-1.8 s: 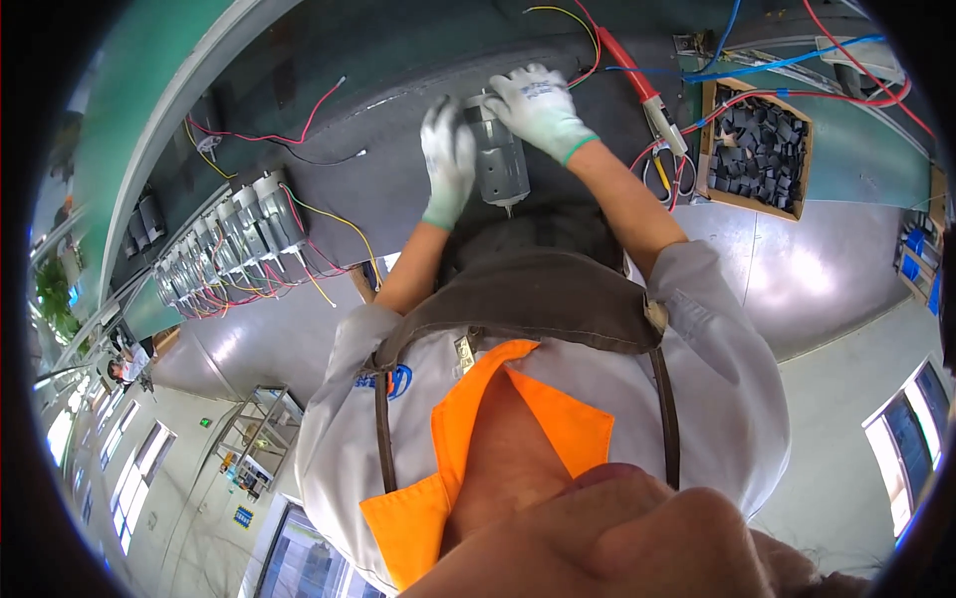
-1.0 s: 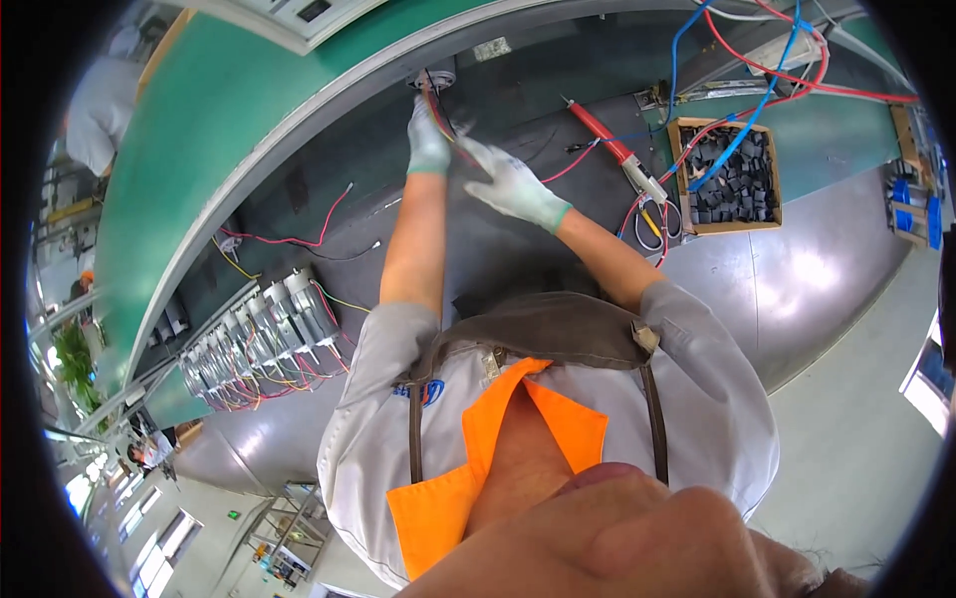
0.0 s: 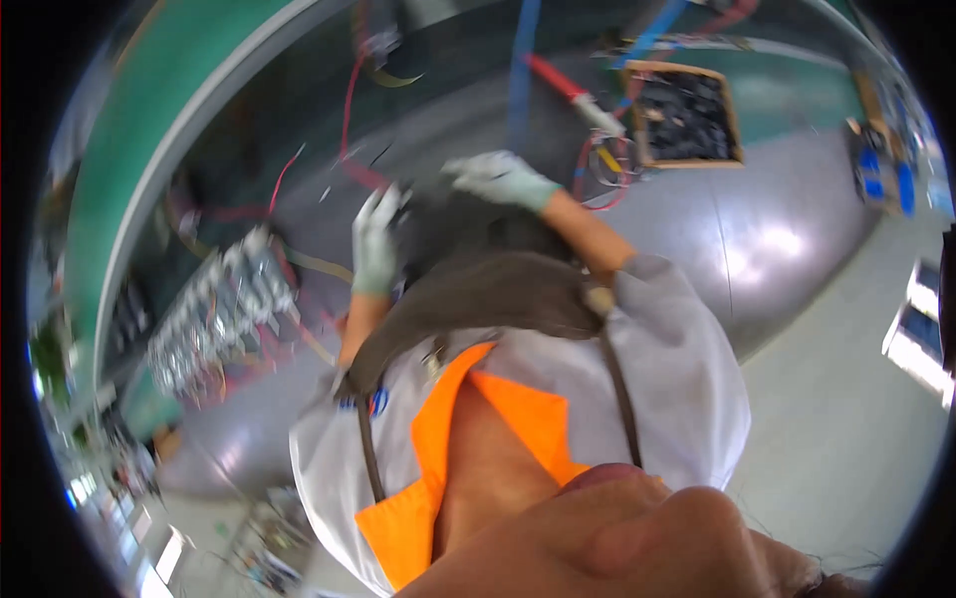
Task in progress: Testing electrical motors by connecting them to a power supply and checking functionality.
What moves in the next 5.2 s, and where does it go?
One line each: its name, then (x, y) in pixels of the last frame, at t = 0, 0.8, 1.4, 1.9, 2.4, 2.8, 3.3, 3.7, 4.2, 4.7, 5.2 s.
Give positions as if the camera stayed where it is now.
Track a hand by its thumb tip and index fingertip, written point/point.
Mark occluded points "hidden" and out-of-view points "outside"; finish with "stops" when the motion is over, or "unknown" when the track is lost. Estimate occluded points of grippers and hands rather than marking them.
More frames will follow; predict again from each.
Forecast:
grey cylindrical motor with wires: hidden hidden hidden hidden hidden hidden hidden hidden (469, 69) (443, 175) (441, 171)
red and white test probe: (571, 91) (571, 91) (571, 91) (481, 79) (399, 96) (540, 89) (549, 100) stops
blue test lead with black clip: (520, 97) (543, 150) (509, 116) (537, 93) (536, 74) (557, 82) (591, 6) stops
left hand: (391, 201)/(398, 190) (370, 173)/(390, 163) (386, 164)/(408, 155) (377, 173)/(394, 162) (373, 174)/(393, 167) (386, 171)/(402, 166) (302, 154)/(292, 162) (281, 194)/(266, 189) (410, 118)/(390, 101) (424, 125)/(427, 121) (414, 123)/(436, 118)
right hand: (455, 191)/(448, 177) (422, 190)/(418, 148) (434, 179)/(423, 137) (510, 101)/(514, 87) (415, 101)/(419, 86) (557, 119)/(564, 94) (524, 136)/(534, 136) (492, 10)/outside (472, 120)/(501, 86) (602, 174)/(601, 170) (652, 118)/(655, 117)

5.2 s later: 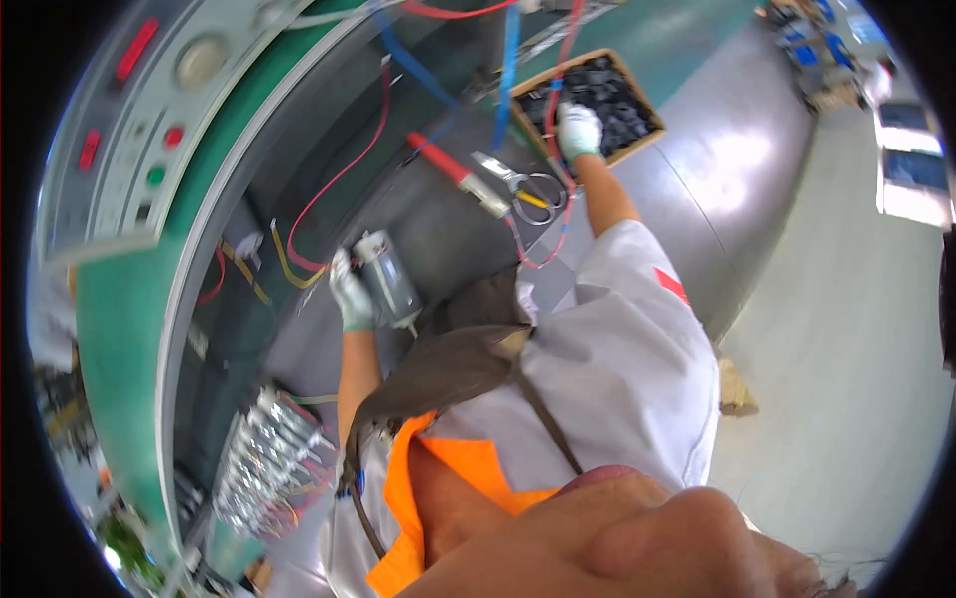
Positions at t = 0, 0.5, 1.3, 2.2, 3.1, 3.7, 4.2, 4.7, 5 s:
grey cylindrical motor with wires: (388, 280) (386, 279) (385, 284) (390, 283) (388, 287) (394, 289) (408, 275) (437, 264) (410, 283)
small black pad: hidden (558, 144) (394, 290) (383, 249) hidden hidden hidden hidden hidden
left hand: (344, 248)/(362, 232) (340, 252)/(347, 245) (386, 299)/(382, 292) (358, 248)/(360, 236) (366, 252)/(358, 243) (377, 257)/(354, 242) (395, 244)/(376, 225) (423, 233)/(414, 219) (377, 267)/(364, 259)
right hand: (564, 122)/(567, 119) (550, 152)/(556, 136) (399, 282)/(396, 284) (392, 244)/(386, 239) (381, 252)/(372, 241) (384, 259)/(374, 236) (467, 245)/(462, 240) (562, 121)/(564, 112) (578, 120)/(581, 123)

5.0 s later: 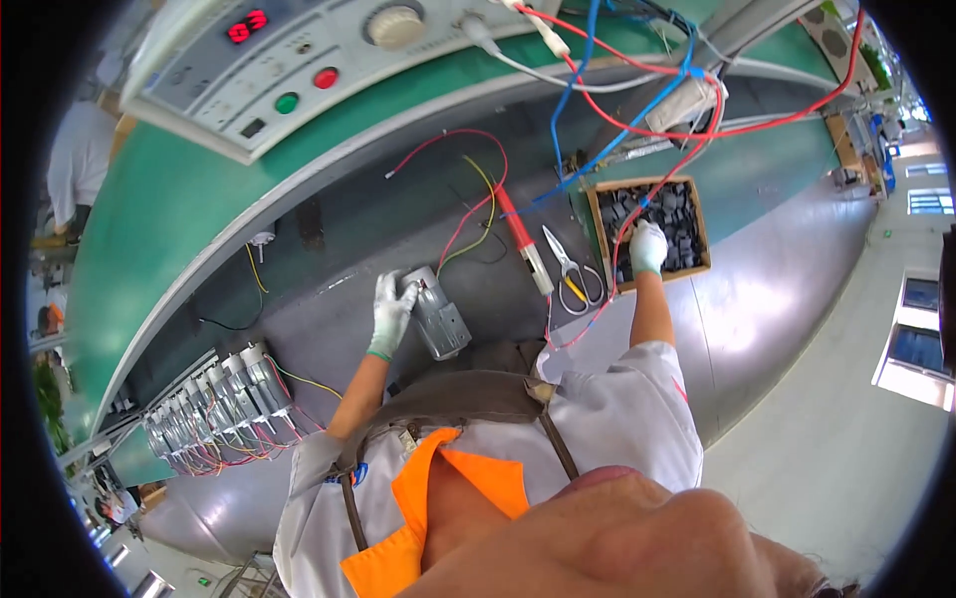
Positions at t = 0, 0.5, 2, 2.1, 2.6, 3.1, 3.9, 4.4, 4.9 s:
grey cylindrical motor with wires: (436, 314) (444, 311) (454, 311) (454, 309) (451, 305) (442, 303) (404, 300) (353, 179) (332, 181)
small black pad: hidden (540, 273) (441, 277) (441, 275) (439, 275) hidden hidden hidden hidden
left hand: (414, 287)/(404, 274) (442, 267)/(437, 252) (422, 263)/(430, 253) (423, 264)/(431, 253) (428, 268)/(433, 257) (426, 272)/(425, 257) (443, 356)/(446, 329) (358, 161)/(355, 153) (340, 368)/(346, 355)
right hand: (636, 229)/(638, 233) (541, 280)/(537, 269) (447, 275)/(442, 253) (447, 277)/(439, 252) (443, 275)/(436, 253) (436, 287)/(436, 252) (498, 265)/(498, 248) (415, 272)/(419, 270) (548, 240)/(561, 212)

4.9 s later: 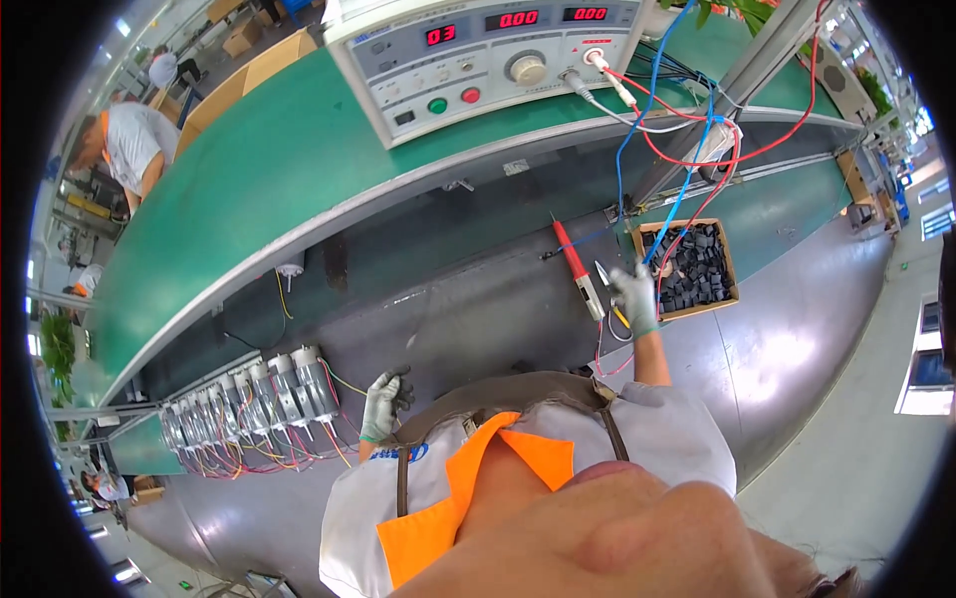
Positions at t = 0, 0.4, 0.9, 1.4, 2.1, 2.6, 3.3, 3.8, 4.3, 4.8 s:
red and white test probe: (578, 268) (578, 268) (578, 268) (578, 268) (578, 268) (578, 268) (578, 268) (516, 232) (481, 207) (578, 254)
blue test lead with black clip: (620, 194) (590, 216) (626, 273) (625, 248) (671, 315) (647, 294) (611, 275) (596, 263) (602, 235) (587, 275)
left hand: (400, 376)/(406, 366) (421, 323)/(423, 315) (481, 228)/(452, 218) (464, 340)/(472, 334) (500, 303)/(512, 306) (491, 297)/(501, 297) (475, 300)/(491, 303) (450, 320)/(464, 318) stops
right hand: (607, 274)/(618, 252) (528, 291)/(530, 291) (536, 366)/(535, 362) (542, 330)/(537, 325) (558, 328)/(553, 317) (533, 321)/(535, 299) (546, 316)/(544, 290) (536, 249)/(534, 231) (495, 209)/(497, 203) (575, 298)/(577, 267)

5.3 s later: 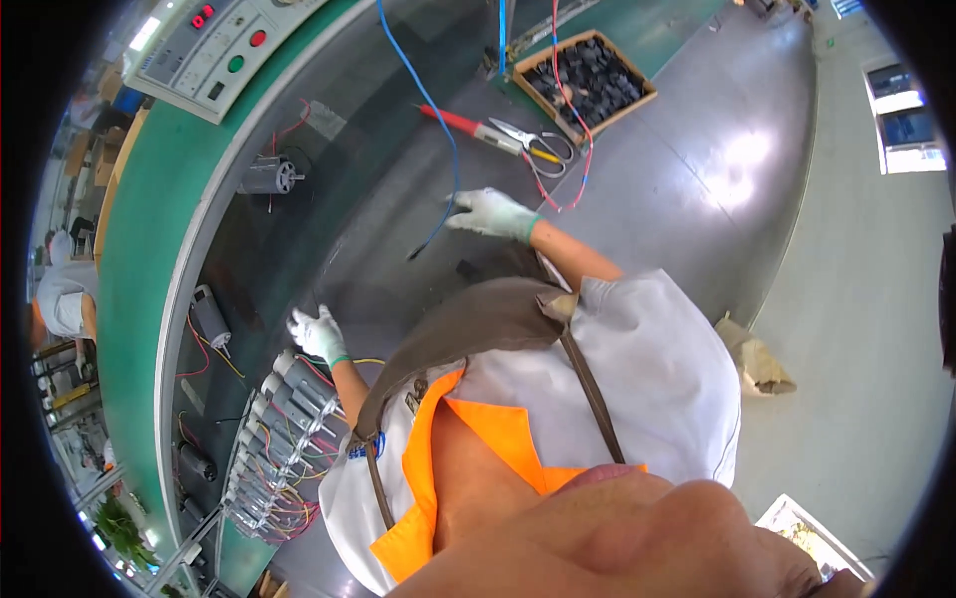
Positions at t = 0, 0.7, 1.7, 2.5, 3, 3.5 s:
cardboard box of black pads: (586, 84) (586, 84) (741, 184) (775, 268) (773, 266) (746, 268)
brown paper sack: (754, 362) (754, 362) (754, 362) (754, 362) (754, 362) (702, 347)
left hand: (319, 309)/(295, 311) (399, 285)/(387, 275) (617, 152)/(618, 148) (758, 220)/(744, 218) (749, 240)/(746, 243) (734, 220)/(729, 229)
right hand: (457, 227)/(456, 212) (612, 128)/(612, 136) (742, 230)/(745, 229) (740, 309)/(739, 309) (748, 312)/(736, 307) (703, 360)/(700, 372)

